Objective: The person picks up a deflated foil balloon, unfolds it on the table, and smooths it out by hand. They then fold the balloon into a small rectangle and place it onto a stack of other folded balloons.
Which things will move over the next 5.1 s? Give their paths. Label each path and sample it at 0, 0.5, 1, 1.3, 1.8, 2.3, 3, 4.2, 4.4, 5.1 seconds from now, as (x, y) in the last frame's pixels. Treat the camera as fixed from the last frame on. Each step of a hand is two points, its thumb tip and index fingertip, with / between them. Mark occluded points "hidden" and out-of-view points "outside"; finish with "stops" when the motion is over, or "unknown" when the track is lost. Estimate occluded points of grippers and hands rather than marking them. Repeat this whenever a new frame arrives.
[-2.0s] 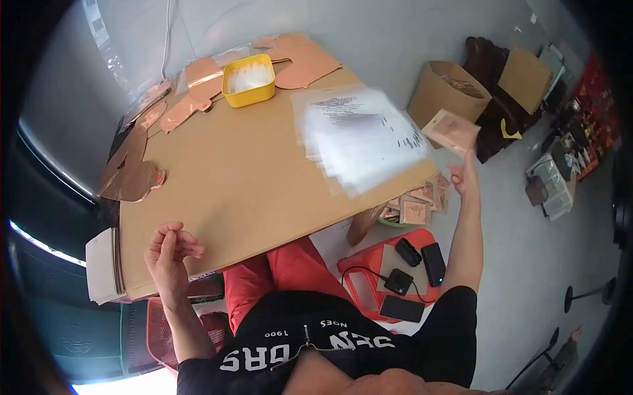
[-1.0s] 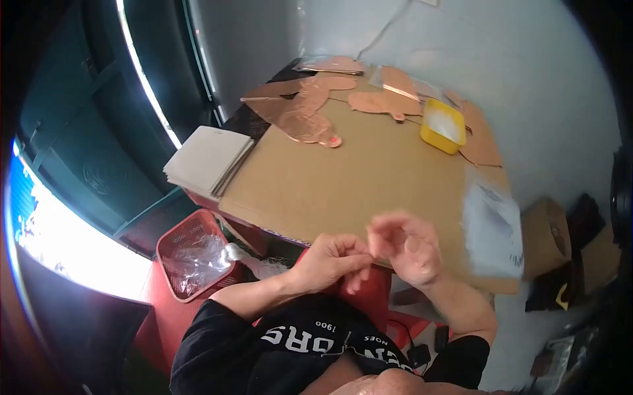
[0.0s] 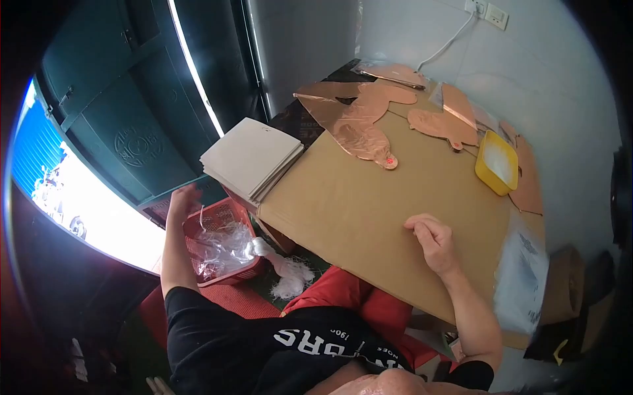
rose gold letter A foil balloon: (354, 118) (354, 118) (354, 118) (363, 107) (362, 107) (360, 106) (361, 100) (361, 105) (362, 105) (373, 93)
left hand: (193, 186)/(196, 187) (229, 183)/(229, 165) (332, 157)/(346, 145) (353, 159)/(358, 153) (360, 155)/(355, 152) (360, 145)/(356, 145) (378, 128)/(368, 125) (357, 156)/(354, 155) (365, 161)/(364, 156) (363, 140)/(354, 142)
right hand: (417, 225)/(409, 229) (415, 228)/(407, 233) (415, 227)/(407, 232) (414, 227)/(406, 232) (414, 197)/(407, 202) (397, 154)/(396, 154) (388, 133)/(391, 133) (384, 138)/(381, 135) (382, 137)/(378, 133) (410, 120)/(402, 118)

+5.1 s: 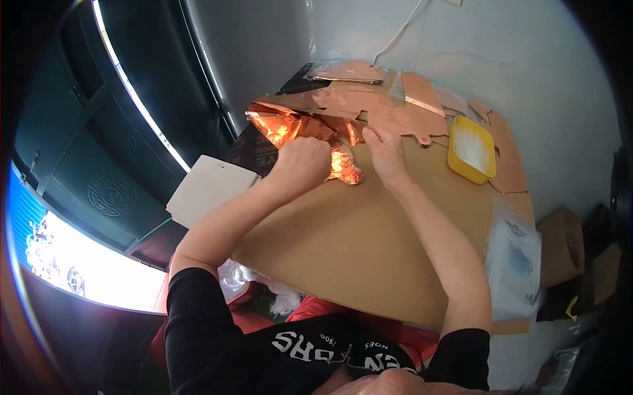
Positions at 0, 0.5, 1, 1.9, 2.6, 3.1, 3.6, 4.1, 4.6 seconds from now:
rose gold letter A foil balloon: (324, 105) (323, 108) (319, 115) (318, 175) (318, 228) (375, 231) (391, 234) (396, 243) (405, 248)
left hand: (319, 161)/(311, 164) (319, 143)/(301, 146) (328, 141)/(330, 131) (310, 124)/(297, 115) (309, 117)/(305, 108) (345, 173)/(335, 162) (373, 240)/(379, 199) (373, 244)/(388, 203) (373, 254)/(391, 204)
right hand: (365, 130)/(358, 128) (356, 136)/(350, 137) (348, 149)/(343, 144) (370, 261)/(357, 259) (358, 235)/(351, 208) (395, 263)/(416, 241) (425, 253)/(432, 222) (434, 271)/(440, 247) (435, 282)/(435, 251)

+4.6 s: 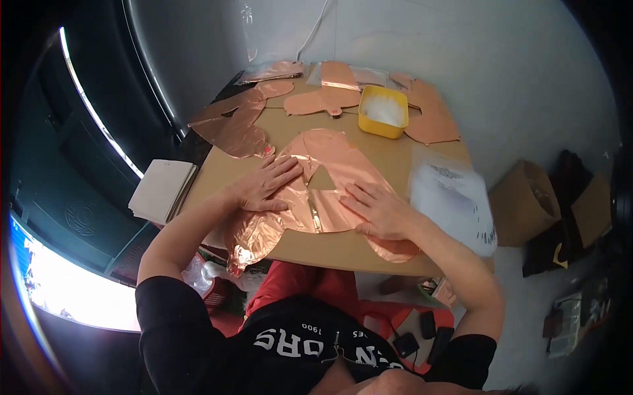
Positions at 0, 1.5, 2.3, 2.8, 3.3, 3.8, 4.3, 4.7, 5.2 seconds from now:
rose gold letter A foil balloon: (316, 199) (298, 198) (301, 193) (299, 185) (300, 185) (304, 186) (305, 180) stops
left hand: (288, 209)/(299, 166) (287, 206)/(296, 168) (285, 202)/(294, 165) (263, 156)/(263, 139) (279, 110)/(274, 112) (293, 105)/(289, 107) (295, 88)/(302, 89) (293, 91)/(303, 92) (295, 89)/(306, 94)
right hand: (355, 228)/(346, 198) (357, 229)/(343, 200) (356, 229)/(343, 198) (329, 196)/(324, 167) (322, 181)/(320, 159) (312, 159)/(311, 150) (318, 117)/(317, 106) (306, 113)/(306, 109) (310, 102)/(320, 105)

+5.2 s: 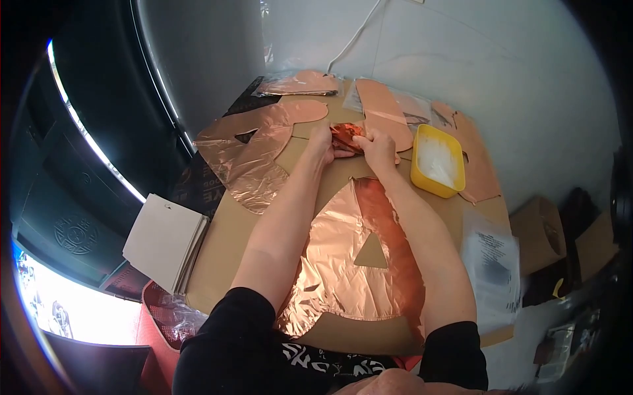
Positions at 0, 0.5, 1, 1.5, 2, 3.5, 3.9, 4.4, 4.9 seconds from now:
rose gold letter T foil balloon: (371, 128) (371, 130) (373, 131) (370, 131) (368, 130) (419, 92) (434, 85) (442, 96) (432, 111)
stack of rose gold letter T foil balloons: hidden hidden hidden hidden hidden (374, 135) (374, 131) (377, 134) (348, 141)
left hand: (335, 119)/(347, 126) (344, 132)/(347, 131) (343, 118)/(341, 123) (347, 128)/(345, 131) (352, 131)/(345, 130) (340, 135)/(338, 128) (338, 132)/(338, 124) (337, 126)/(330, 126) (388, 118)/(387, 126)
right hand: (354, 139)/(366, 144) (363, 140)/(365, 145) (358, 142)/(362, 147) (366, 132)/(364, 143) (359, 139)/(376, 124) (454, 58)/(448, 55) (480, 51)/(473, 48) (481, 69)/(474, 69) (463, 85)/(455, 74)

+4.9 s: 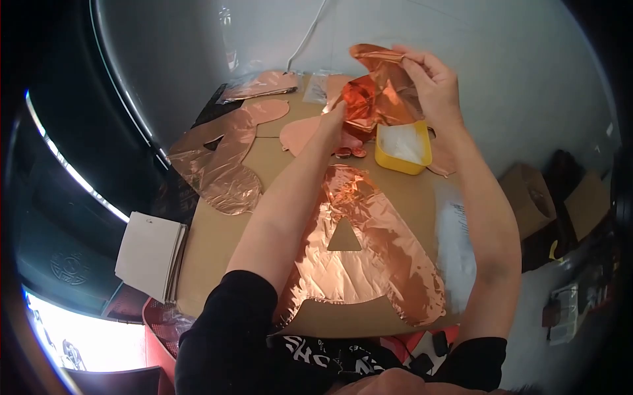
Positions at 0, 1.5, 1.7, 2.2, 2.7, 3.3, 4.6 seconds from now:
rose gold letter T foil balloon: (384, 91) (467, 123) (450, 185) (352, 266) (353, 312) (335, 301) (335, 311)
stack of rose gold letter T foil balloons: (312, 133) (341, 121) (330, 119) stops
left hand: (346, 105)/(347, 113) (350, 98)/(341, 116) (351, 128)/(355, 195) (336, 271)/(338, 264) (302, 272)/(307, 261) (312, 328)/(313, 294) (304, 325)/(317, 312)
right hand: (406, 60)/(397, 50) (543, 111)/(529, 93) (501, 183)/(491, 164) (338, 354)/(336, 344) (346, 354)/(348, 346) (327, 327)/(346, 328) (338, 341)/(348, 342)

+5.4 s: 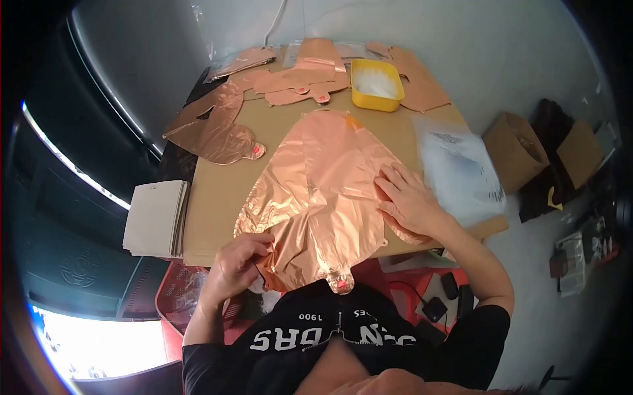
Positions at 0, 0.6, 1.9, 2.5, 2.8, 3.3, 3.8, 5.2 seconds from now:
rose gold letter T foil balloon: (321, 232) (328, 223) (333, 216) (333, 214) (332, 213) (331, 211) (326, 213) (326, 213)
left hand: (265, 260)/(264, 252) (258, 292)/(257, 224) (303, 278)/(323, 240) (305, 274)/(323, 233) (305, 272)/(323, 233) (306, 272)/(325, 232) (310, 275)/(312, 220) (327, 201)/(337, 180)
right hand: (383, 205)/(382, 180) (400, 208)/(402, 180) (404, 240)/(405, 212) (401, 241)/(402, 211) (400, 241)/(401, 211) (400, 242)/(402, 211) (460, 212)/(460, 191) (408, 107)/(408, 108)

